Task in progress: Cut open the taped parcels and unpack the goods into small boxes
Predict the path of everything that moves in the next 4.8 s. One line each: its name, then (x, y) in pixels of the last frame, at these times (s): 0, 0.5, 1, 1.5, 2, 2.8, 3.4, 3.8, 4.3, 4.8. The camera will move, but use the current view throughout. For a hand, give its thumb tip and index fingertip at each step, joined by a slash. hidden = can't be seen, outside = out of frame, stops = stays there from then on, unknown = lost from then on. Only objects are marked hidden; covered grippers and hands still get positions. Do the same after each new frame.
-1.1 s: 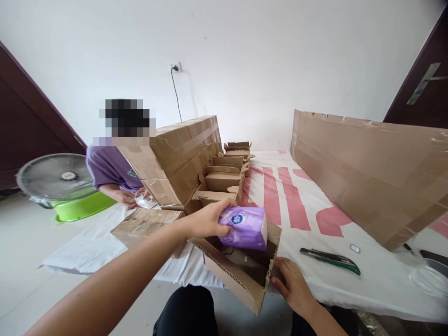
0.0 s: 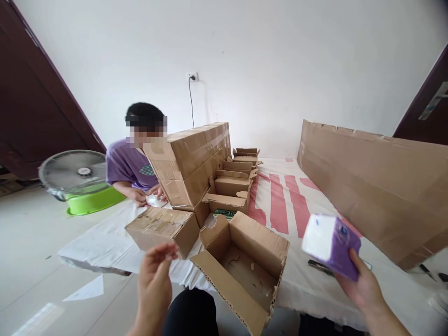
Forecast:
purple tissue pack: (331, 245) (276, 262) (272, 271) (271, 272) (271, 273) (270, 273) (255, 250) (218, 221) stops
open small cardboard box: (244, 266) (220, 250) (214, 244) (220, 221) (226, 206) (228, 197) stops
left hand: (177, 251)/(172, 246) (210, 274)/(200, 270) (219, 285)/(218, 279) (227, 244)/(220, 245) (231, 227)/(223, 227) (235, 224)/(235, 223) (242, 255)/(236, 230) (216, 231)/(207, 221) (226, 242)/(226, 229) (155, 225)/(150, 221)
right hand: (346, 247)/(333, 245) (293, 260)/(277, 262) (280, 272)/(285, 259) (280, 272)/(285, 259) (278, 274)/(284, 260) (278, 276)/(283, 260) (277, 274)/(282, 258) (275, 274)/(277, 262) (275, 276)/(277, 267) (274, 278)/(276, 268)

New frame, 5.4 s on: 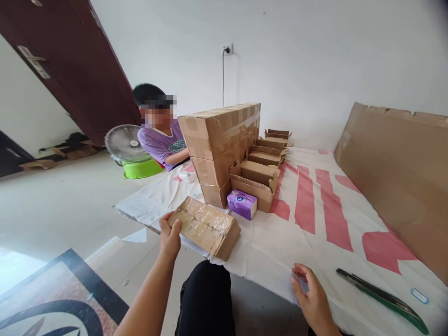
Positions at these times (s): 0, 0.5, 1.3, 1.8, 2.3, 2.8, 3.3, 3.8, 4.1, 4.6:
taped small cardboard parcel: (204, 230) (272, 278) (285, 262) stops
green utility knife: (382, 298) (382, 298) (364, 287) (315, 242) (324, 253) (384, 276) (401, 304) stops
left hand: (179, 218)/(173, 213) (238, 255)/(232, 234) (252, 267)/(248, 250) stops
right hand: (294, 278)/(295, 268) (309, 309)/(311, 263) (369, 292)/(368, 281) (323, 248)/(318, 237) (332, 252)/(313, 250) (386, 281)/(372, 270) (347, 273)/(342, 261) (326, 269)/(322, 276) (318, 269)/(311, 265) (326, 270)/(321, 277)

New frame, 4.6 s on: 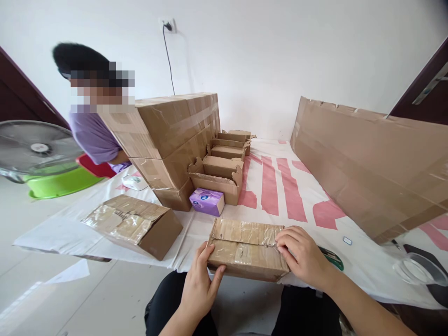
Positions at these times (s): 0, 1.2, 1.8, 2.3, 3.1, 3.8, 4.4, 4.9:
red snack packet: hidden hidden hidden hidden (244, 254) (244, 254) (247, 233) (254, 204)
left hand: (218, 263)/(213, 246) (212, 257)/(210, 245) (212, 258)/(210, 243) (211, 260)/(208, 240) (215, 264)/(214, 259) (214, 265)/(214, 259) (208, 247)/(208, 242) (213, 231)/(203, 213)
right hand: (283, 245)/(280, 252) (303, 265)/(298, 258) (284, 255)/(281, 247) (281, 266)/(285, 265) (272, 261)/(264, 273) (270, 256)/(269, 261) (268, 226)/(265, 230) (277, 197)/(277, 203)

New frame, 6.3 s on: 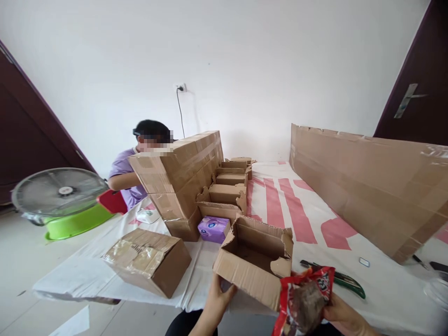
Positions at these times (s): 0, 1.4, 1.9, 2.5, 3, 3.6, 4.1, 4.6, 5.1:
taped small cardboard parcel: (255, 259) (214, 241) (223, 216) (222, 209) stops
taped cardboard parcel with printed marks: (148, 261) (148, 261) (148, 261) (148, 261) (148, 261) (148, 261) (148, 261) (168, 269) (237, 277)
red snack packet: (304, 301) (261, 275) (261, 275) (256, 274) (225, 240) (222, 239) stops
left hand: (234, 276)/(223, 259) (219, 265)/(216, 270) (228, 232)/(223, 230) (241, 292)/(247, 264) (218, 251)/(211, 237) (223, 259)/(225, 241) (146, 240)/(138, 232) (145, 259)/(136, 256) (205, 279)/(202, 267)
right hand: (330, 312)/(304, 284) (281, 287)/(263, 266) (281, 288)/(262, 267) (278, 285)/(263, 267) (278, 273)/(269, 265) (278, 272)/(269, 268) (277, 273)/(269, 270) (276, 275)/(269, 273) (279, 276)/(269, 274)

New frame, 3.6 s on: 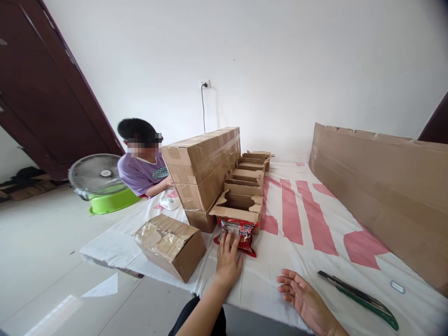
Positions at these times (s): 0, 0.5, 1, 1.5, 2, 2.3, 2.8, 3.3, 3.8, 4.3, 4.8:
taped cardboard parcel with printed marks: (170, 245) (170, 245) (188, 255) (253, 276) (264, 280) (274, 284) (274, 285) (272, 287) (272, 283) (274, 280) (272, 278)
green utility knife: (357, 295) (357, 295) (357, 295) (357, 295) (343, 285) (340, 283) (268, 255) (259, 254) (300, 265) (321, 269) (335, 272)
left hand: (237, 254)/(239, 238) (170, 226)/(163, 217) (167, 243)/(159, 239) (221, 272)/(218, 260) (226, 275)/(226, 265) (234, 279)/(234, 267) stops
right hand: (295, 279)/(284, 273) (294, 280)/(284, 274) (293, 282)/(284, 278) (296, 283)/(284, 278) (341, 284)/(338, 274) (350, 288)/(345, 278) (280, 254)/(266, 249) (267, 253)/(256, 250) (307, 261)/(295, 263) (334, 267)/(317, 267) (352, 267)/(331, 268)

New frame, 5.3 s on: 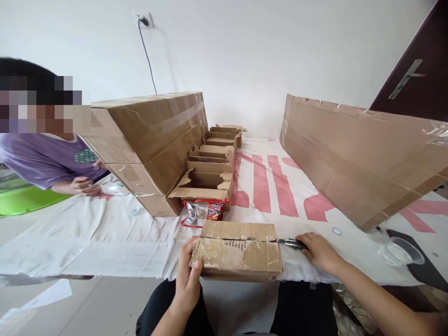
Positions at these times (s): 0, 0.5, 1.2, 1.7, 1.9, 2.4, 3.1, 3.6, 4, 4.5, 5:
taped cardboard parcel with printed marks: (238, 250) (243, 250) (241, 252) (241, 252) (241, 252) (239, 255) (240, 256) (238, 258) (241, 260) (241, 265) (243, 268)
left hand: (199, 258)/(200, 241) (204, 256)/(208, 240) (204, 258)/(208, 240) (204, 259)/(207, 239) (204, 259)/(207, 239) (206, 257)/(210, 241) (205, 259)/(211, 243) (197, 265)/(211, 245) (193, 262)/(210, 256) stops
right hand: (305, 246)/(295, 239) (295, 235)/(290, 229) (279, 241)/(276, 249) (279, 242)/(275, 249) (278, 241)/(273, 248) (231, 244)/(230, 248) (209, 244)/(209, 243) (208, 257)/(206, 257) outside/(213, 317) (225, 279)/(223, 265) (213, 250)/(213, 236)

